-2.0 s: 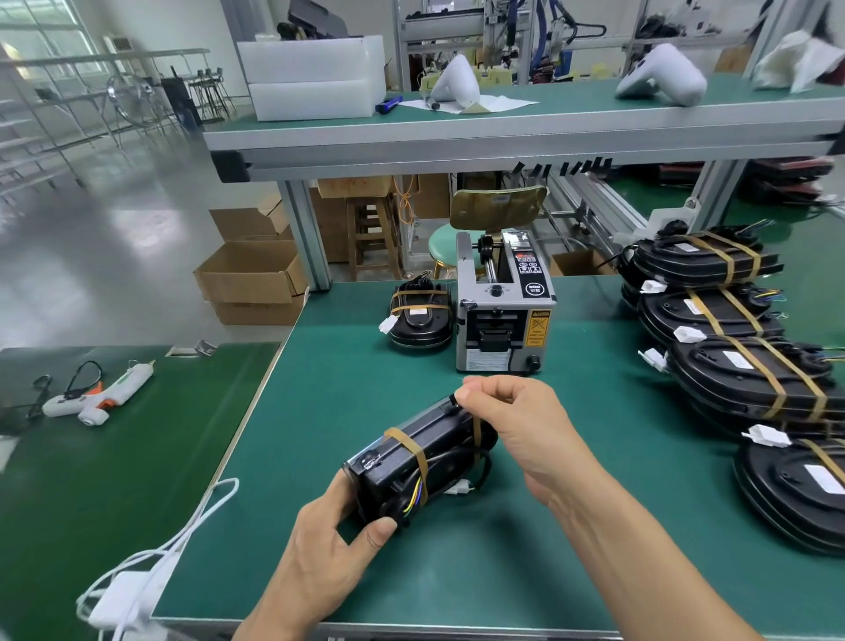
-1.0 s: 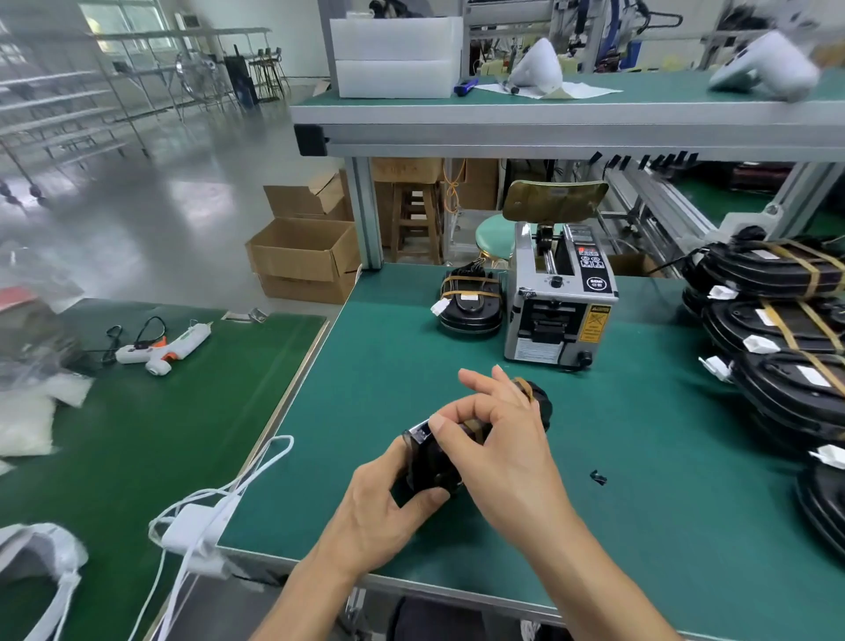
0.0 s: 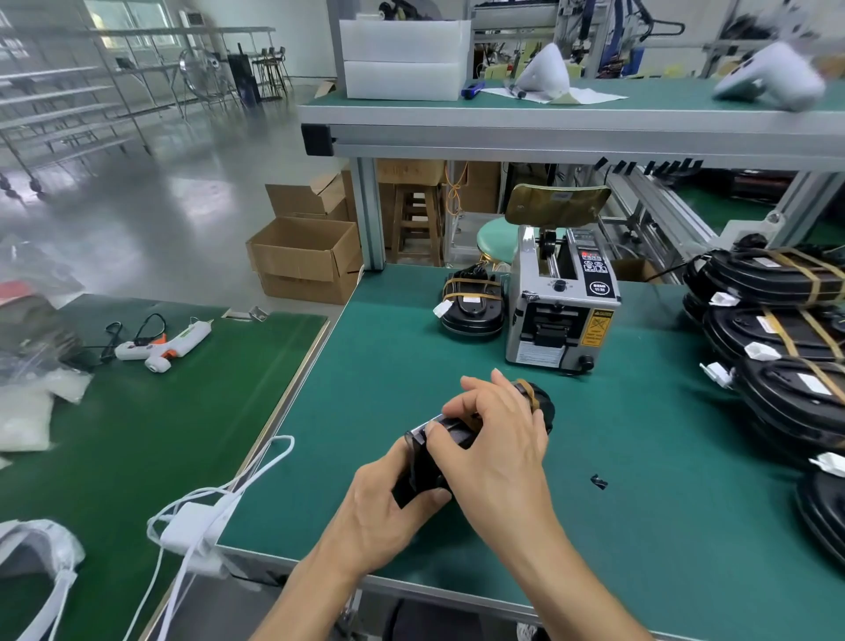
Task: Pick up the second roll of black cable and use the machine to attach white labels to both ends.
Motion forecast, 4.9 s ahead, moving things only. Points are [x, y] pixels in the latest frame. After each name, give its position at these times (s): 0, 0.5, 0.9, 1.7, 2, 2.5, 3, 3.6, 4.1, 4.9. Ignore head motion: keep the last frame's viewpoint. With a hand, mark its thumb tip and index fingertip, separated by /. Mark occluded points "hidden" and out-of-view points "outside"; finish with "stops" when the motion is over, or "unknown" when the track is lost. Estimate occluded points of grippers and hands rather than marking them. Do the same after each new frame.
right hand: [438, 424]/[445, 420] [434, 415]/[440, 399] [524, 365]/[514, 357] [566, 323]/[560, 323] [565, 327]/[556, 326] [531, 345]/[530, 353] [550, 359]/[548, 362] [510, 385]/[512, 397] [513, 390]/[513, 396] [518, 395]/[519, 404]

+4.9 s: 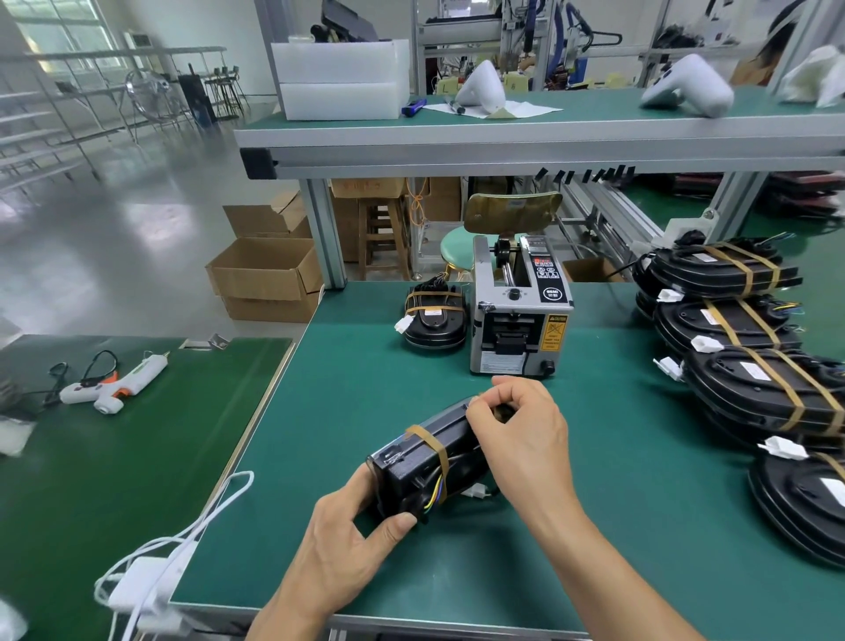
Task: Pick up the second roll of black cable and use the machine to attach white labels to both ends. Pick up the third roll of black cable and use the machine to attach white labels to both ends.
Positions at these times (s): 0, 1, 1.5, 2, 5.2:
black oval unit with cable and tan bands: [440, 456] [430, 455] [420, 451] [416, 472] [366, 314]
left hand: [412, 505]/[405, 454] [413, 506]/[402, 446] [397, 488]/[388, 447] [350, 458]/[365, 437] unknown
right hand: [478, 408]/[479, 418] [466, 399]/[475, 393] [482, 403]/[472, 387] [475, 467]/[471, 446] unknown

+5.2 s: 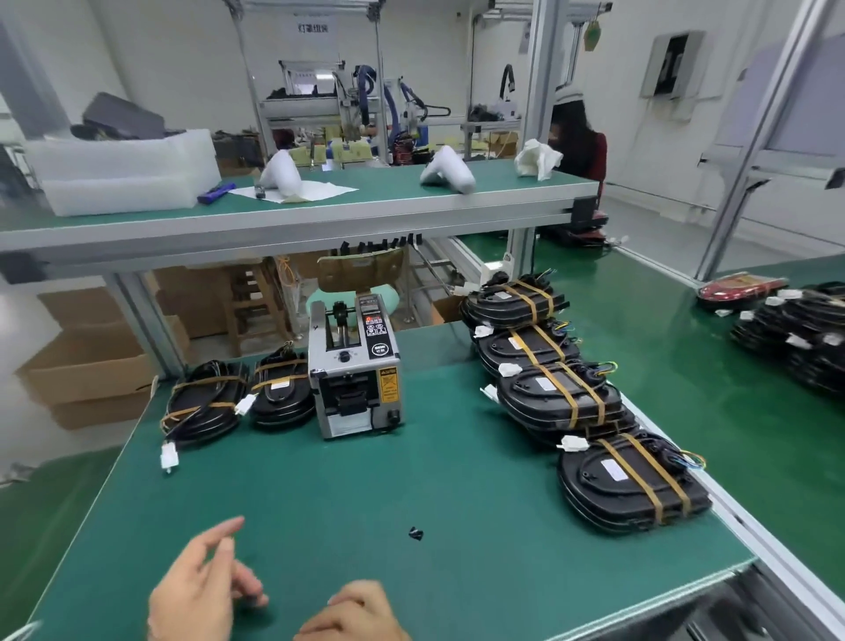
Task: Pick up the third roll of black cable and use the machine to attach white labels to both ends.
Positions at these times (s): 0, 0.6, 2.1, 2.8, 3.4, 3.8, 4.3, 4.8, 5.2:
black oval unit with red face, cable and tan bands: [557, 394] [557, 394] [295, 526] [303, 538] [306, 540] [306, 538] [303, 539] [294, 549] [295, 545]

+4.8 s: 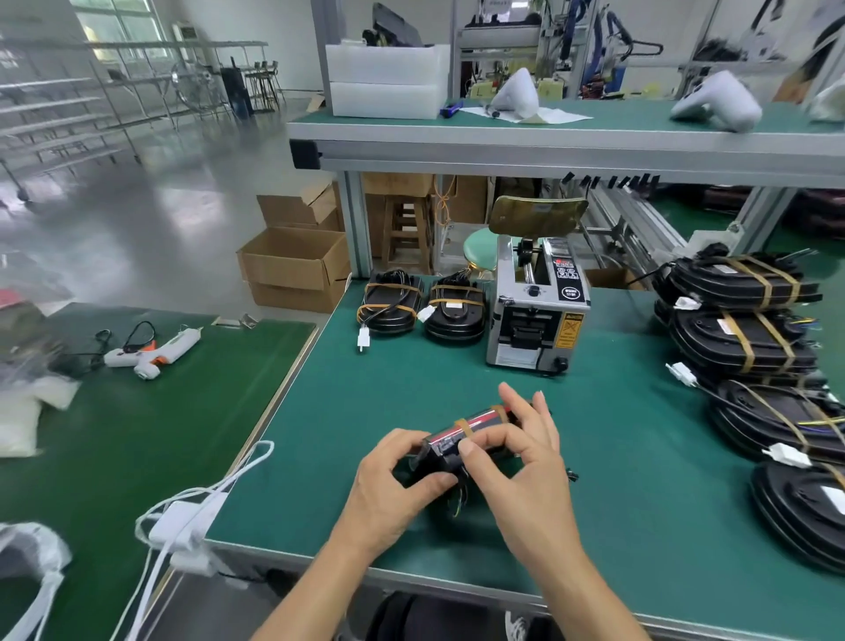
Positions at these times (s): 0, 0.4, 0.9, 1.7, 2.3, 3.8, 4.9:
right hand: [462, 447]/[463, 453] [447, 443]/[447, 450] [448, 444]/[450, 445] [445, 447]/[448, 457] [452, 440]/[463, 425] [533, 333]/[532, 326] [534, 400]/[535, 406]

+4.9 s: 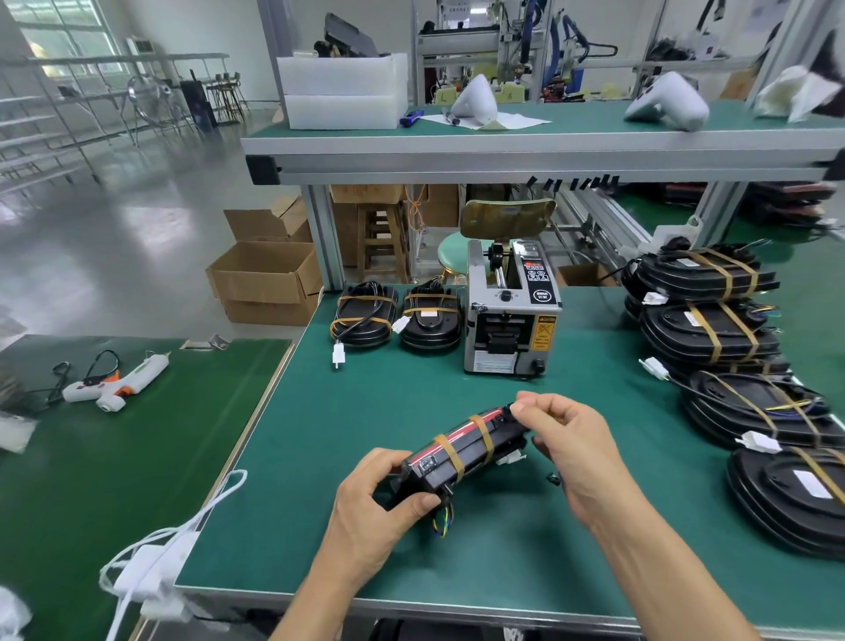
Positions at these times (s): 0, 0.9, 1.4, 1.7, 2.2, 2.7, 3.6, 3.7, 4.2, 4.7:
black oval unit with red face, cable and tan bands: [462, 451] [462, 452] [464, 450] [463, 450] [464, 451] [464, 451] [460, 449] [460, 448] [442, 435] [434, 441]
left hand: [438, 489]/[423, 461] [438, 486]/[423, 461] [438, 488]/[422, 458] [437, 487]/[422, 459] [437, 487]/[421, 460] [439, 486]/[424, 458] [435, 486]/[422, 461] [437, 489]/[423, 461] [421, 486]/[409, 429] [434, 488]/[423, 444]
right hand: [511, 408]/[512, 415] [500, 419]/[502, 417] [503, 418]/[505, 417] [504, 416]/[505, 418] [504, 414]/[506, 401] [508, 406]/[503, 402] [508, 409]/[502, 394] [508, 410]/[507, 394] [455, 416]/[487, 352] [527, 350]/[522, 335]

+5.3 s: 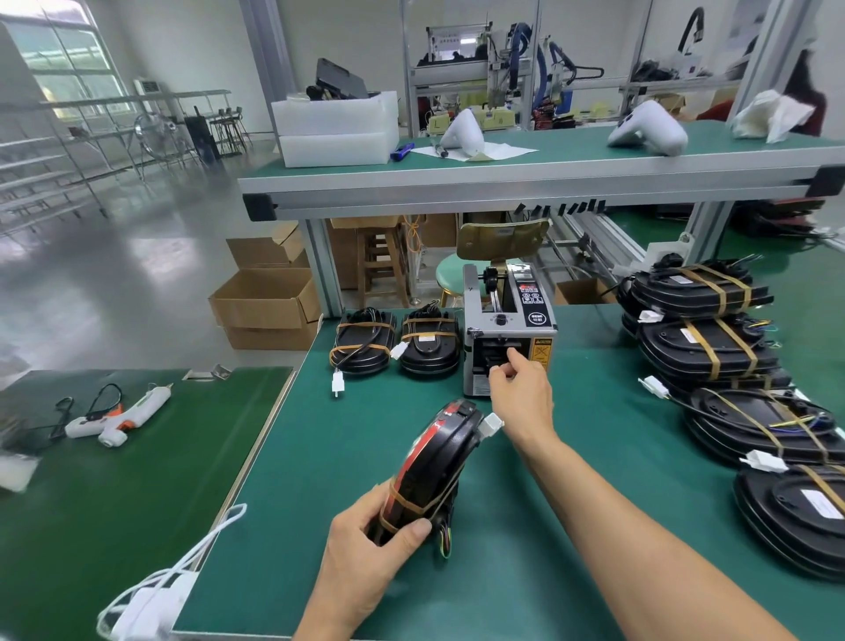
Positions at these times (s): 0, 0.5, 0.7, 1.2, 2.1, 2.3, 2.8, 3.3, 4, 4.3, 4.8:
right hand: [501, 371]/[502, 366] [505, 360]/[507, 351] [504, 353]/[501, 353] [514, 356]/[505, 358] [509, 377]/[507, 380] [513, 371]/[508, 367] [508, 352]/[503, 356] [514, 357]/[503, 360] [513, 378]/[509, 383] [505, 386]/[502, 390] [474, 392]/[476, 399]

